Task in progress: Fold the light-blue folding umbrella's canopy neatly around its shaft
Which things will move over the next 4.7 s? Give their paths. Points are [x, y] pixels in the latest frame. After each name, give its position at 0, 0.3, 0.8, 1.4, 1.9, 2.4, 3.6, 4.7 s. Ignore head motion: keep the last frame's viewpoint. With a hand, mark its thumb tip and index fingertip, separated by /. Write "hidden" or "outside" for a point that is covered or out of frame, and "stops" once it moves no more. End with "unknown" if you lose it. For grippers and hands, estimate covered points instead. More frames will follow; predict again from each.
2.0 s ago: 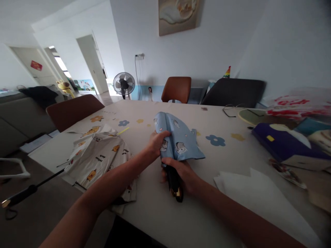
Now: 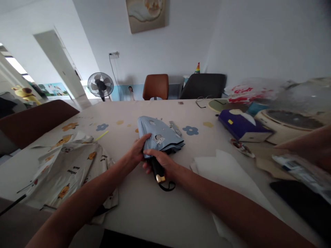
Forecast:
left hand: [151, 135]/[153, 139] [149, 134]/[146, 134] [172, 135]/[179, 135] [167, 124]/[173, 125] [135, 117]/[141, 119] [113, 138]/[118, 141] [131, 122]/[132, 121] [125, 126]/[126, 124]
right hand: [145, 152]/[144, 157] [144, 155]/[147, 157] [144, 162]/[146, 163] [146, 162]/[146, 163] [146, 157]/[151, 159] [147, 153]/[152, 155] [150, 152]/[154, 160] [150, 149]/[154, 156]

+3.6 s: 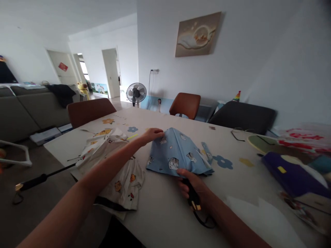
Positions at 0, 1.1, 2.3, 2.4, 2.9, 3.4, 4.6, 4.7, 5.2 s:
left hand: [164, 134]/[164, 133] [156, 136]/[157, 134] [184, 138]/[184, 141] [184, 140]/[183, 143] [179, 141]/[177, 143] [158, 129]/[161, 134] [184, 143]/[184, 146] [183, 143]/[183, 145] [182, 143]/[181, 148]
right hand: [177, 170]/[180, 180] [178, 167]/[181, 176] [179, 172]/[185, 183] [178, 171]/[184, 182] [172, 170]/[176, 179] [171, 179]/[177, 188] [174, 176]/[178, 183] [173, 175]/[176, 183] [175, 168]/[173, 169]

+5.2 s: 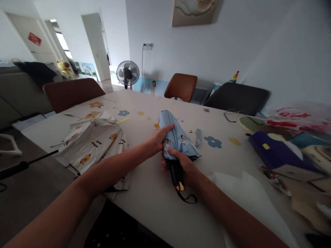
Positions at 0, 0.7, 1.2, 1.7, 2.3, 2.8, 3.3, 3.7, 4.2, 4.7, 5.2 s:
light-blue folding umbrella: [175, 141] [177, 141] [178, 141] [180, 144] [180, 149] [180, 147] [182, 147] [184, 147] [183, 145] [176, 140] [174, 141]
left hand: [174, 124]/[173, 129] [176, 125]/[176, 130] [175, 124]/[180, 130] [173, 131]/[167, 124] [196, 146]/[207, 151] [189, 131]/[197, 136] [196, 120]/[206, 119] [196, 116]/[204, 114] [164, 114]/[170, 114] [138, 134]/[142, 135] [137, 140]/[143, 141]
right hand: [166, 149]/[163, 150] [165, 152]/[166, 157] [166, 152]/[171, 159] [165, 154]/[169, 160] [164, 155]/[168, 159] [163, 156]/[167, 159] [163, 156]/[167, 159] [163, 155]/[167, 160] [166, 156]/[167, 158] [169, 151]/[171, 153] [173, 143]/[174, 153]

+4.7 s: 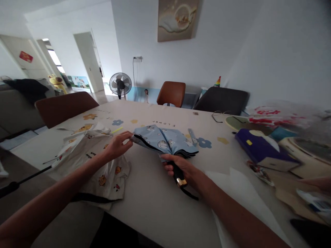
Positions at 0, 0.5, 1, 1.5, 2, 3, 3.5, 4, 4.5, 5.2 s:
light-blue folding umbrella: [167, 145] [165, 145] [165, 146] [165, 146] [165, 146] [163, 147] [165, 147] [173, 147] [167, 148] [170, 147]
left hand: [131, 141]/[135, 143] [131, 148]/[136, 148] [129, 141]/[137, 141] [149, 127]/[148, 125] [148, 125]/[146, 126] [145, 129]/[146, 132] [142, 129]/[142, 127] [168, 135]/[164, 132] [163, 135]/[161, 135] [164, 133]/[167, 135]
right hand: [161, 155]/[164, 158] [165, 147]/[167, 157] [162, 158]/[166, 162] [162, 158]/[166, 163] [162, 158]/[166, 163] [162, 159]/[167, 163] [161, 158]/[166, 164] [160, 160]/[164, 166] [161, 150]/[157, 162] [159, 153]/[156, 157]

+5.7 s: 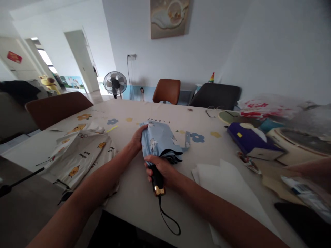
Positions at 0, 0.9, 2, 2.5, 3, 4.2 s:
left hand: [149, 126]/[154, 128] [150, 127]/[152, 130] [173, 136]/[177, 137] [168, 122]/[171, 123] [143, 116]/[145, 117] [114, 143]/[117, 146]
right hand: [146, 158]/[147, 164] [147, 157]/[149, 159] [148, 158]/[150, 160] [147, 157]/[149, 158] [147, 153]/[149, 156] [148, 157]/[152, 161]

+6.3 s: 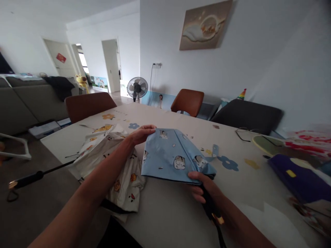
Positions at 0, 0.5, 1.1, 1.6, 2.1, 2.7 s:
light-blue folding umbrella: [182, 161] [181, 163] [185, 161] [201, 159] [201, 160] [191, 158]
left hand: [156, 132]/[156, 132] [160, 142]/[161, 143] [157, 140]/[156, 142] [193, 152]/[189, 146] [195, 135]/[191, 140] [188, 134]/[185, 135]
right hand: [187, 173]/[196, 184] [185, 176]/[195, 187] [188, 172]/[197, 183] [187, 169]/[190, 180] [187, 175]/[192, 187] [183, 168]/[179, 168]

